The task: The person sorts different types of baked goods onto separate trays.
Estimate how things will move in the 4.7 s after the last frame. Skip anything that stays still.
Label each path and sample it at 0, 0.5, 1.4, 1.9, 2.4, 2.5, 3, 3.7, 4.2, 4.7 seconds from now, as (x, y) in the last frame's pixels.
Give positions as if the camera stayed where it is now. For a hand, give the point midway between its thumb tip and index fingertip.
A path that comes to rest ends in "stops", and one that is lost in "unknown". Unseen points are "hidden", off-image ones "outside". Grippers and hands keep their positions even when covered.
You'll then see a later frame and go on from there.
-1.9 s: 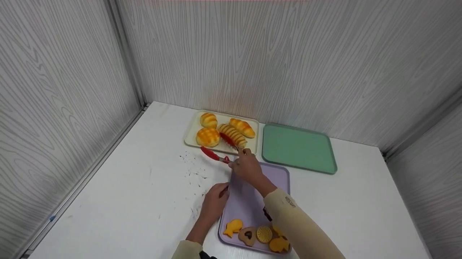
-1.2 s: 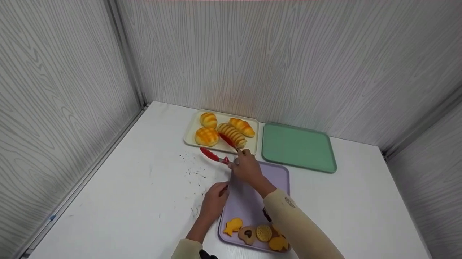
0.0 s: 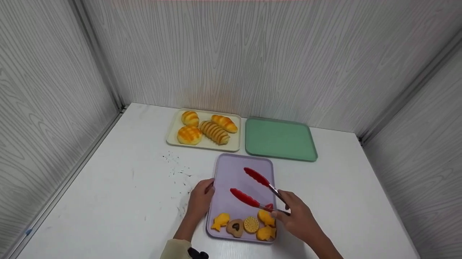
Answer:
red-tipped metal tongs: (266, 198) (256, 221) (251, 223) (253, 221) (266, 198) (272, 192) (303, 171) (321, 162) (322, 162) (311, 179)
yellow fish-shaped cookie: (221, 221) (221, 221) (222, 217) (224, 213) (242, 185) (249, 178) (285, 155) (308, 148) (308, 152) (308, 152)
right hand: (270, 197) (260, 219) (253, 220) (256, 218) (272, 198) (278, 193) (306, 174) (321, 166) (321, 169) (313, 182)

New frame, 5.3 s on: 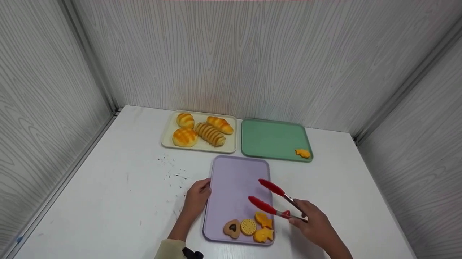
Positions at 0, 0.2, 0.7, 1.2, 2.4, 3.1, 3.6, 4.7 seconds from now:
red-tipped metal tongs: (282, 204) (280, 214) (286, 221) (285, 220) (302, 172) (301, 158) (302, 159) (280, 210)
yellow fish-shaped cookie: (263, 220) (263, 220) (263, 220) (262, 214) (284, 159) (289, 147) stops
right hand: (285, 205) (285, 214) (290, 222) (291, 221) (307, 176) (302, 162) (304, 163) (284, 210)

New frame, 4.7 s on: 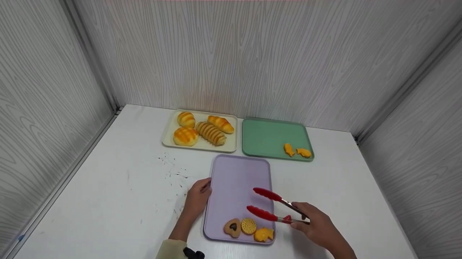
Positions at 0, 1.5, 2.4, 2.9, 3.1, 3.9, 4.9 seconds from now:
red-tipped metal tongs: (281, 209) (273, 218) (290, 167) (290, 158) (289, 158) (285, 172) (265, 222)
round patterned biscuit: (248, 226) (248, 213) (274, 154) (277, 147) stops
right hand: (285, 210) (279, 218) (294, 171) (291, 161) (289, 160) (288, 175) (268, 220)

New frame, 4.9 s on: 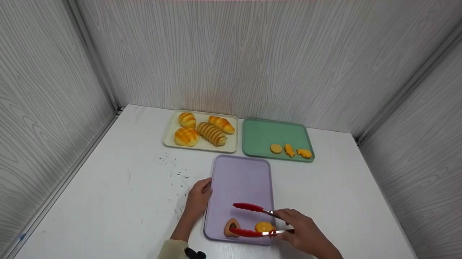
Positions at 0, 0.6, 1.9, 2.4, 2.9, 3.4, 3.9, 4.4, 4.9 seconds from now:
red-tipped metal tongs: (266, 222) (263, 225) (273, 187) (282, 162) (280, 159) (281, 174) (286, 199) (287, 218) (288, 227)
brown heart-shaped cookie: (232, 228) (232, 225) (247, 175) (262, 149) stops
right hand: (269, 220) (268, 222) (278, 188) (284, 164) (283, 160) (285, 176) (291, 200) (291, 218) (293, 226)

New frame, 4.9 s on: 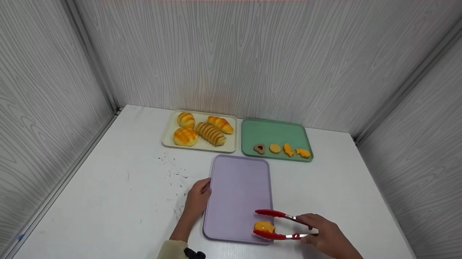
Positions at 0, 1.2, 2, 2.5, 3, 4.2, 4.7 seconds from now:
red-tipped metal tongs: (287, 227) (284, 206) (284, 160) (279, 143) (272, 142) (306, 185) (305, 195)
yellow fish-shaped cookie: (264, 228) (263, 200) (269, 150) (271, 135) (265, 135) stops
right hand: (292, 225) (291, 208) (287, 163) (280, 147) (271, 146) (301, 193) (304, 200)

